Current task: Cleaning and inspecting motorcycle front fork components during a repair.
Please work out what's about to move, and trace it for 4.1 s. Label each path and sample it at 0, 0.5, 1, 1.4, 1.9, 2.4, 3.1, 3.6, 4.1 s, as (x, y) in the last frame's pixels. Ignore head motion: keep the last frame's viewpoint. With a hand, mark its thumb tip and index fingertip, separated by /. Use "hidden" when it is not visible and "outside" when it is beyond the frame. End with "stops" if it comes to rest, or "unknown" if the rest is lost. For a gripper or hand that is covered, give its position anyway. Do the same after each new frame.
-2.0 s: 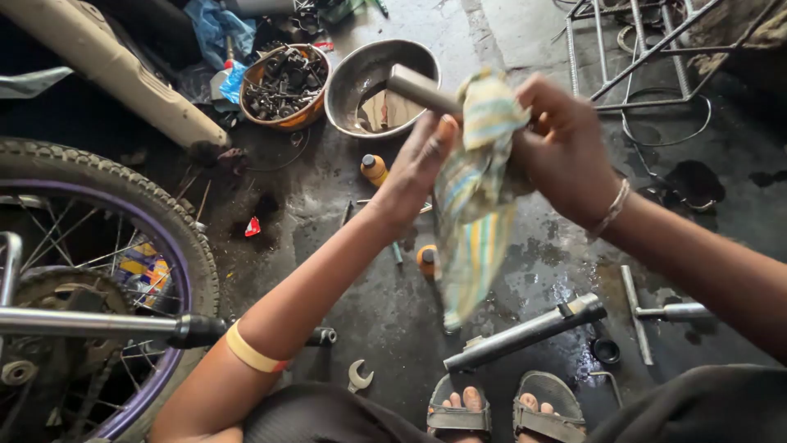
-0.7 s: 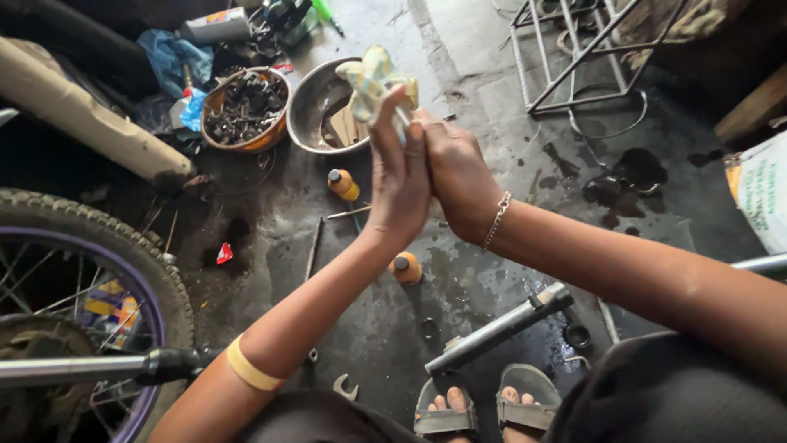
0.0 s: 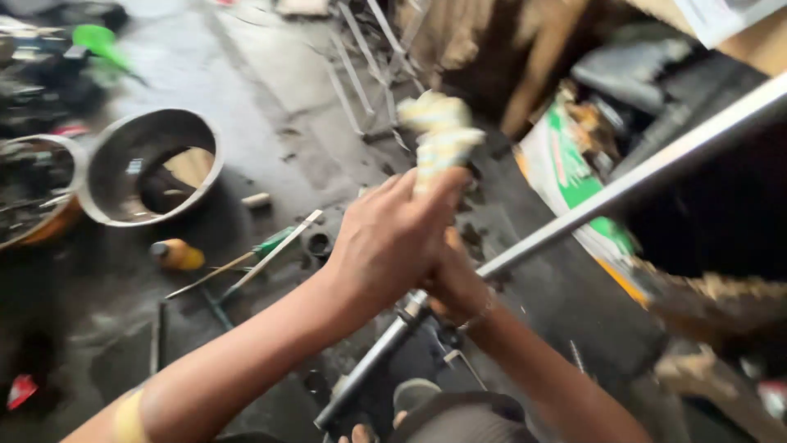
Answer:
striped cloth rag: (440, 133) (416, 310) (420, 308) (281, 217) (192, 219) (130, 346) (240, 224) (277, 224) (320, 263)
short metal spacer tube: (469, 294) (574, 345) (608, 374) (598, 356) (551, 326) stops
black cup-shaped fork cap: (318, 245) (318, 245) (318, 245) (318, 245) (318, 245) (318, 245) (341, 240) (363, 235) (388, 262)
left hand: (449, 212)/(459, 178) (418, 339)/(413, 328) (407, 329)/(413, 304) (259, 240)/(252, 212) (196, 212)/(182, 207) (117, 339)/(108, 337) (275, 219)/(261, 181) (295, 251)/(273, 210) (324, 285)/(327, 261)
right hand: (402, 272)/(396, 250) (598, 368)/(599, 362) (614, 386)/(625, 384) (607, 353)/(614, 356) (342, 163)/(341, 160) (270, 174)/(287, 173) (289, 257)/(282, 204) (330, 199)/(314, 214) (341, 229)/(328, 248)

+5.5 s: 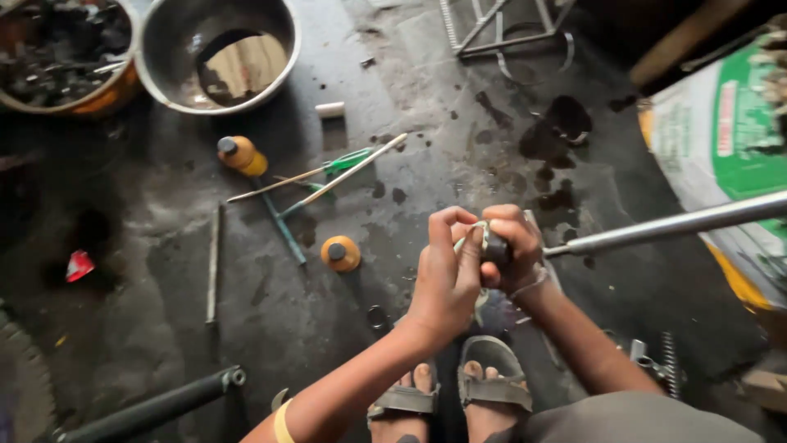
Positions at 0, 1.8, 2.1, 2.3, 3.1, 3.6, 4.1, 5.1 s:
striped cloth rag: (477, 244) (429, 268) (468, 286) (437, 267) (321, 209) (389, 221) (394, 275) (382, 282)
black cup-shaped fork cap: (494, 245) hidden hidden (496, 203) (446, 265) (436, 213) (418, 231) hidden
left hand: (486, 238)/(472, 223) (437, 278)/(428, 238) (485, 273)/(477, 242) (456, 259)/(438, 235) (344, 233)/(304, 220) (392, 222)/(396, 210) (396, 243)/(413, 230) (459, 255)/(434, 253)

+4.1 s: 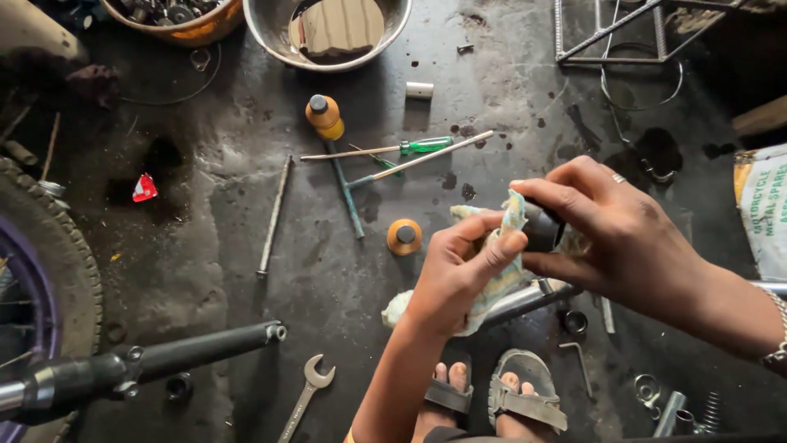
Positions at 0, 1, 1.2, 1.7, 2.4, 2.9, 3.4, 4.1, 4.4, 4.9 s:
striped cloth rag: (494, 265) (464, 269) (522, 281) (590, 300) (533, 336) (485, 341) (532, 313) (522, 340) (532, 327) (507, 325)
black cup-shaped fork cap: (541, 226) hidden hidden (674, 403) (625, 422) stops
black rubber oil seal: (573, 321) (573, 321) (573, 321) (573, 321) (573, 321) (570, 316) (549, 340) (546, 352) (545, 358) (550, 360)
left hand: (509, 233)/(522, 224) (556, 260)/(526, 252) (575, 279)/(556, 266) (603, 272)/(584, 269) (543, 337)/(541, 334) (478, 320)/(483, 314) (528, 340)/(532, 325) (509, 367)/(521, 352) (506, 350)/(510, 340) (507, 334)/(503, 328)
right hand: (528, 262)/(521, 182) (568, 283)/(561, 230) (612, 324)/(594, 274) (652, 408)/(686, 395) (540, 386)/(539, 358) (560, 327)/(571, 306) (564, 342)/(542, 342) (526, 379)/(507, 388) (551, 379)/(540, 370) (555, 396)/(545, 339)

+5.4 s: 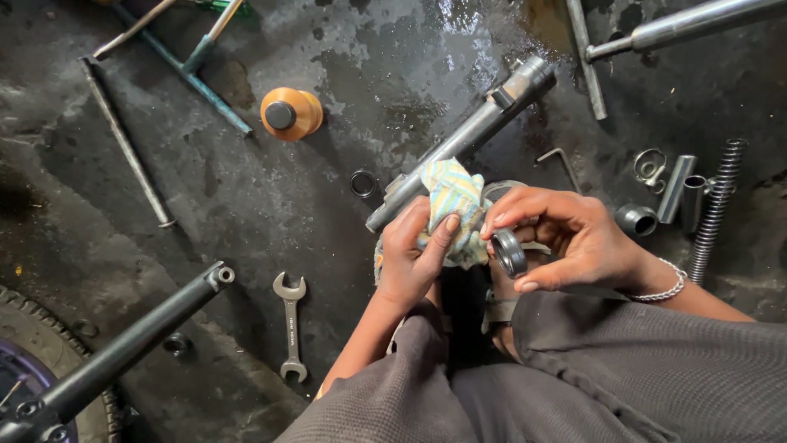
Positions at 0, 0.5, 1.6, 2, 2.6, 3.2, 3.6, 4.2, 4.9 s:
striped cloth rag: (455, 207) (457, 210) (452, 208) (447, 208) (443, 212) (440, 210) (437, 213) (444, 217) (447, 217)
black rubber oil seal: (509, 252) (514, 253) (504, 253) (501, 249) (493, 252) (493, 251) (493, 250) (483, 243) (470, 255)
left hand: (456, 219)/(452, 209) (458, 222)/(451, 214) (489, 271)/(486, 248) (488, 267)/(481, 249) (488, 270)/(482, 253) (493, 271)/(482, 252) (496, 268)/(483, 244) (486, 264)/(484, 237) (483, 265)/(485, 236)
right hand: (525, 286)/(498, 224) (533, 287)/(504, 227) (525, 296)/(505, 231) (522, 292)/(502, 228) (521, 291)/(497, 233) (535, 284)/(499, 238) (541, 276)/(501, 240) (521, 282)/(509, 232) (518, 280)/(515, 246)

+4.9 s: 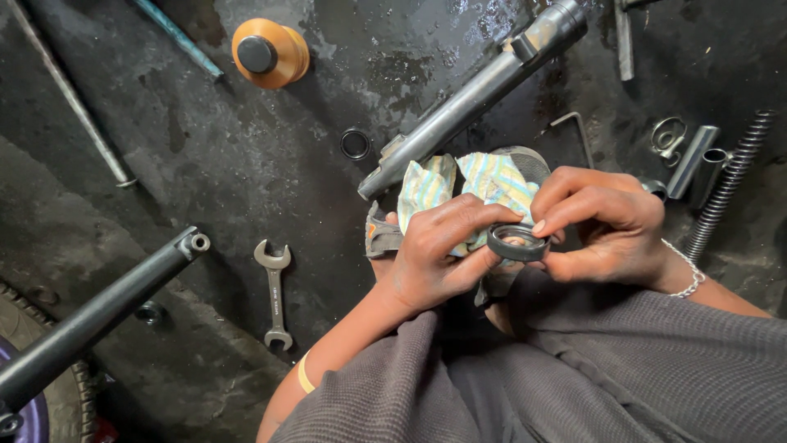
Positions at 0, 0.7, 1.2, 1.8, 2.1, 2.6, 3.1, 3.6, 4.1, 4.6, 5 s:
striped cloth rag: (465, 191) (459, 188) (453, 195) (450, 198) (463, 227) (465, 228) (467, 227) (488, 153) (449, 191) (458, 202) (427, 128)
black rubber oil seal: (518, 241) (531, 225) (534, 218) (523, 216) (513, 218) (518, 219) (514, 214) hidden hidden hidden hidden
left hand: (501, 246)/(508, 214) (508, 253)/(508, 221) (522, 258)/(517, 228) (521, 256)/(515, 231) (511, 250)/(508, 231) (515, 256)/(510, 229) (515, 253)/(509, 227) (530, 231)/(522, 188) (503, 214)/(497, 202) (462, 191)/(458, 187) (477, 223)/(462, 190)
right hand: (540, 265)/(541, 227) (538, 237)/(537, 213) (536, 210)/(528, 217) (534, 214)/(533, 231) (515, 214)/(523, 212) (523, 215)/(522, 219) (527, 211)/(532, 243) (527, 186)/(504, 188) (495, 208)/(496, 224) (485, 235)/(490, 219) (560, 33)/(542, 21)

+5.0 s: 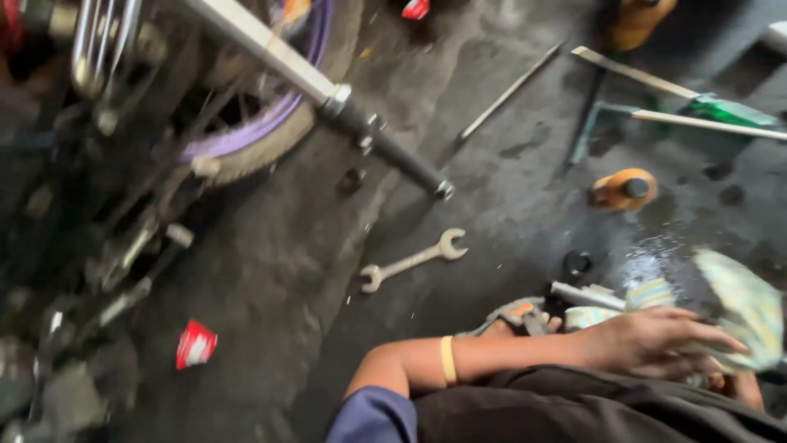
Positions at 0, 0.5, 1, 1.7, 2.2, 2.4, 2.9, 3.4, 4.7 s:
striped cloth rag: (735, 305) (626, 331) (641, 365) (622, 370) (607, 366) stops
black rubber oil seal: (577, 262) (577, 262) (577, 262) (577, 262) (577, 262) (592, 272) (650, 307) (653, 311) (516, 241)
left hand: (702, 367)/(718, 345) (691, 357)/(701, 341) (715, 383)/(704, 376) (683, 358)/(665, 370) (602, 281)/(611, 260) (595, 271)/(614, 257) (639, 324)/(654, 282) (649, 330)/(673, 284) (524, 253)/(511, 228)
right hand: (733, 361)/(726, 345) (684, 363)/(688, 356) (710, 413)/(727, 408) (665, 406)/(676, 394) (648, 386)/(658, 376) (639, 390)/(648, 380) (640, 390)/(647, 381) (639, 388)/(646, 378) (637, 383)/(646, 372)

